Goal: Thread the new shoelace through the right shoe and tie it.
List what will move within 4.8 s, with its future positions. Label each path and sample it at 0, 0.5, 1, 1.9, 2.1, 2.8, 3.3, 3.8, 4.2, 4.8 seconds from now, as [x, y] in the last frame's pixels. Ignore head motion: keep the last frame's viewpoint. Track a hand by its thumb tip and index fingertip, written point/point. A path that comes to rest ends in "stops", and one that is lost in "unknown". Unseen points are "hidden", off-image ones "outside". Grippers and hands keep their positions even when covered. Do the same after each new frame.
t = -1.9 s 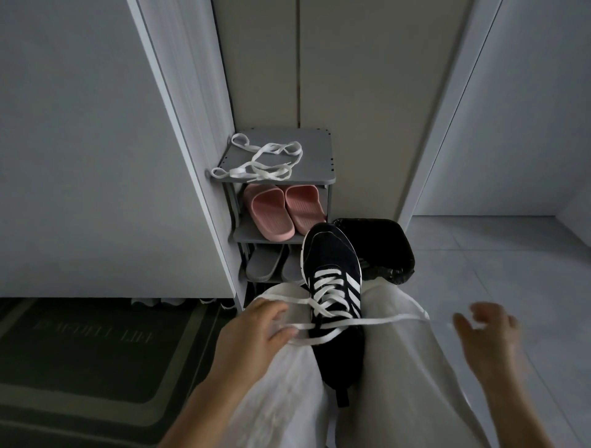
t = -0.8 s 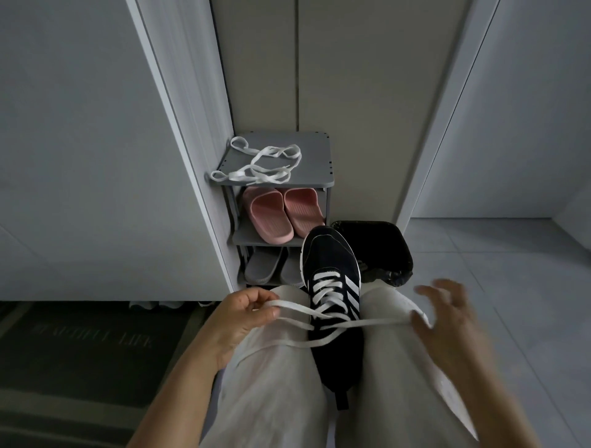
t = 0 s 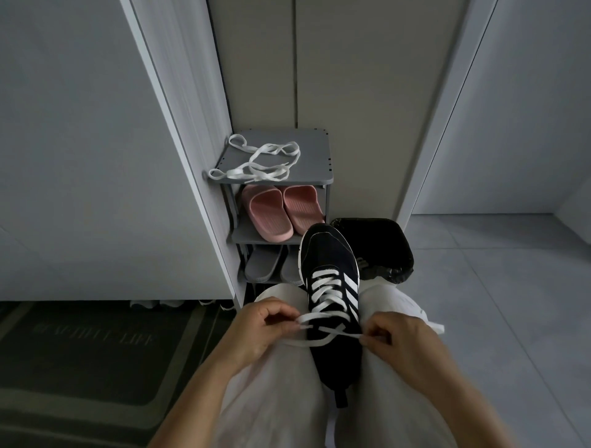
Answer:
white shoelace: [328, 311] [329, 311] [330, 312] [331, 311] [330, 312] [332, 304] [330, 303] [330, 309] [328, 304] [333, 285]
left hand: [301, 325]/[305, 318] [321, 323]/[318, 314] [319, 332]/[318, 324] [334, 347]/[319, 339] [321, 351]/[308, 362] [339, 321]/[330, 292] [325, 322]/[328, 310] [324, 338]/[318, 316] [341, 338]/[334, 322] [362, 302]/[358, 296]
right hand: [357, 337]/[371, 345] [355, 340]/[365, 347] [390, 326]/[393, 333] [355, 334]/[367, 341] [341, 315]/[348, 305] [349, 306]/[358, 302] [320, 343]/[314, 327] [343, 377]/[346, 356] [349, 336]/[346, 337] [376, 294]/[372, 293]

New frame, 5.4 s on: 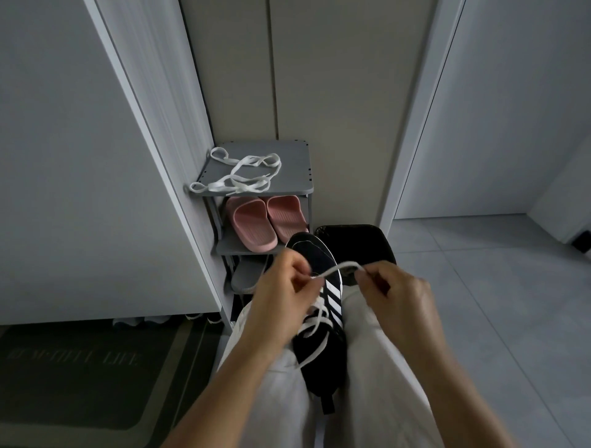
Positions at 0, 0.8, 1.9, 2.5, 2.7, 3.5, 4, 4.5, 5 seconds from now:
white shoelace: [321, 300] [382, 287] [350, 301] [356, 308] [355, 293] [323, 310] stops
left hand: [334, 286]/[323, 276] [381, 282]/[385, 281] [362, 276]/[378, 288] [369, 282]/[384, 295] [345, 292]/[349, 303] [331, 341]/[330, 336] [337, 338]/[345, 331] [333, 340]/[338, 333] [330, 345]/[342, 335]
right hand: [357, 269]/[356, 280] [383, 234]/[367, 243] [332, 337]/[332, 333] [329, 337]/[333, 331] [355, 316]/[357, 320] [345, 313]/[357, 328] [345, 318]/[362, 329] [347, 316]/[368, 331] [343, 320]/[356, 332]

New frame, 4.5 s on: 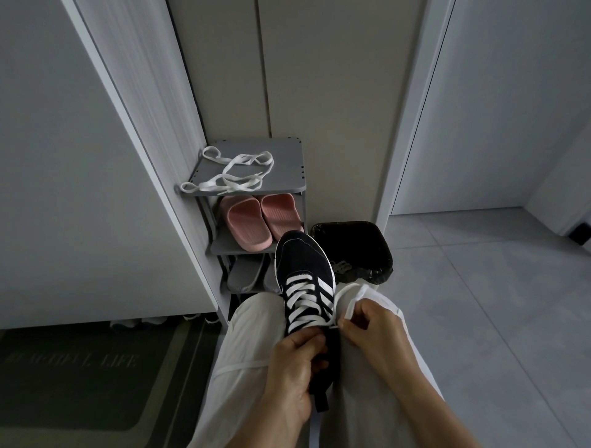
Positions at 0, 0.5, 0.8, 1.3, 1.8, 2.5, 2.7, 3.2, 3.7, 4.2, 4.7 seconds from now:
white shoelace: [316, 310] [314, 311] [312, 309] [306, 323] [309, 322] [306, 322] [306, 319] [306, 319] [302, 312] stops
left hand: [326, 339]/[331, 332] [323, 344]/[335, 334] [317, 331]/[327, 336] [104, 369]/[95, 383] [293, 348]/[277, 358] [234, 346]/[217, 353] [251, 348]/[238, 355] [275, 347]/[270, 338] [277, 368]/[274, 371] [174, 347]/[173, 334] [214, 343]/[220, 348]
right hand: [340, 315]/[360, 329] [336, 318]/[349, 330] [330, 316]/[340, 329] [377, 290]/[375, 297] [386, 291]/[381, 293] [356, 328]/[355, 328] [335, 334]/[327, 320] [325, 341]/[330, 327] [289, 352]/[283, 346] [330, 304]/[337, 318] [315, 271]/[320, 283]

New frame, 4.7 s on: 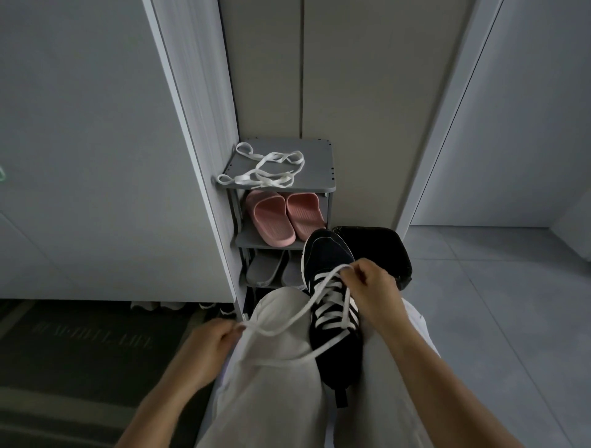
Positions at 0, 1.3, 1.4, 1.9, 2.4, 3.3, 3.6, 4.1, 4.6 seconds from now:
white shoelace: [328, 308] [329, 295] [327, 293] [329, 298] [331, 298] [332, 297] [332, 296] [333, 301] [338, 305]
left hand: [240, 329]/[246, 334] [288, 303]/[291, 295] [290, 302]/[292, 295] [305, 308]/[304, 303] [316, 306]/[305, 305] [318, 308]/[309, 302] [322, 304]/[315, 301] [314, 301]/[310, 312] [318, 282]/[311, 278]
right hand: [343, 269]/[347, 281] [344, 322]/[340, 287] [329, 332]/[320, 308] [327, 318]/[323, 308] [321, 320]/[316, 322] [325, 319]/[322, 324] [329, 322]/[323, 322] [351, 327]/[350, 331] [435, 310]/[437, 310]

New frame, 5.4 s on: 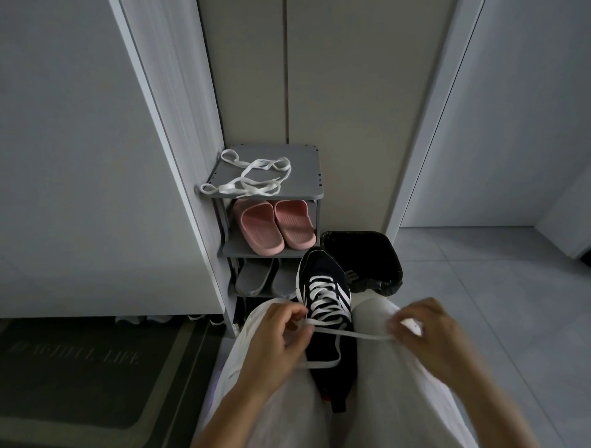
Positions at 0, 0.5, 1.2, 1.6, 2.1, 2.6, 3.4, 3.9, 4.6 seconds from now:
black sneaker with white stripes: [327, 325] [327, 324] [327, 320] [325, 320] [325, 320] [332, 316] [320, 314] stops
left hand: [314, 322]/[312, 312] [320, 328]/[313, 313] [339, 376]/[324, 367] [313, 360]/[314, 367] [337, 372]/[332, 377] [333, 330]/[320, 287] [303, 295]/[303, 288] [302, 282]/[304, 284] [320, 294]/[299, 280]
right hand: [384, 324]/[390, 328] [370, 345]/[381, 359] [345, 321]/[351, 319] [347, 346]/[361, 357] [328, 345]/[340, 362] [355, 352]/[367, 388] [344, 312]/[344, 317] [326, 287]/[326, 285] [320, 303]/[332, 291]

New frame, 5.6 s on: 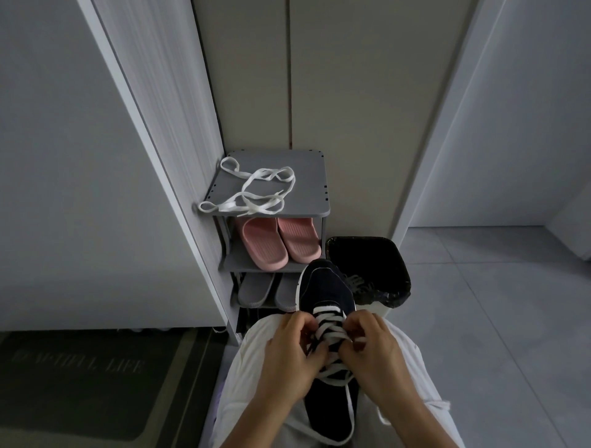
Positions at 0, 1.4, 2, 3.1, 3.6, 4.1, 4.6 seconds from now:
black sneaker with white stripes: [328, 349] [327, 346] [329, 343] [335, 348] [327, 349] [331, 359] [330, 361]
white shoelace: [331, 353] [328, 351] [328, 342] [337, 360] [333, 364] [334, 372] [332, 373]
left hand: [327, 338]/[322, 326] [327, 374]/[326, 345] [325, 361]/[325, 364] [331, 310]/[338, 292] [314, 380]/[311, 367] [319, 386]/[319, 371] [316, 391]/[315, 390]
right hand: [340, 342]/[339, 326] [303, 441]/[303, 400] [344, 420]/[357, 404] [333, 368]/[319, 346] [332, 393]/[325, 369] [362, 387]/[367, 391] [355, 383]/[355, 382]

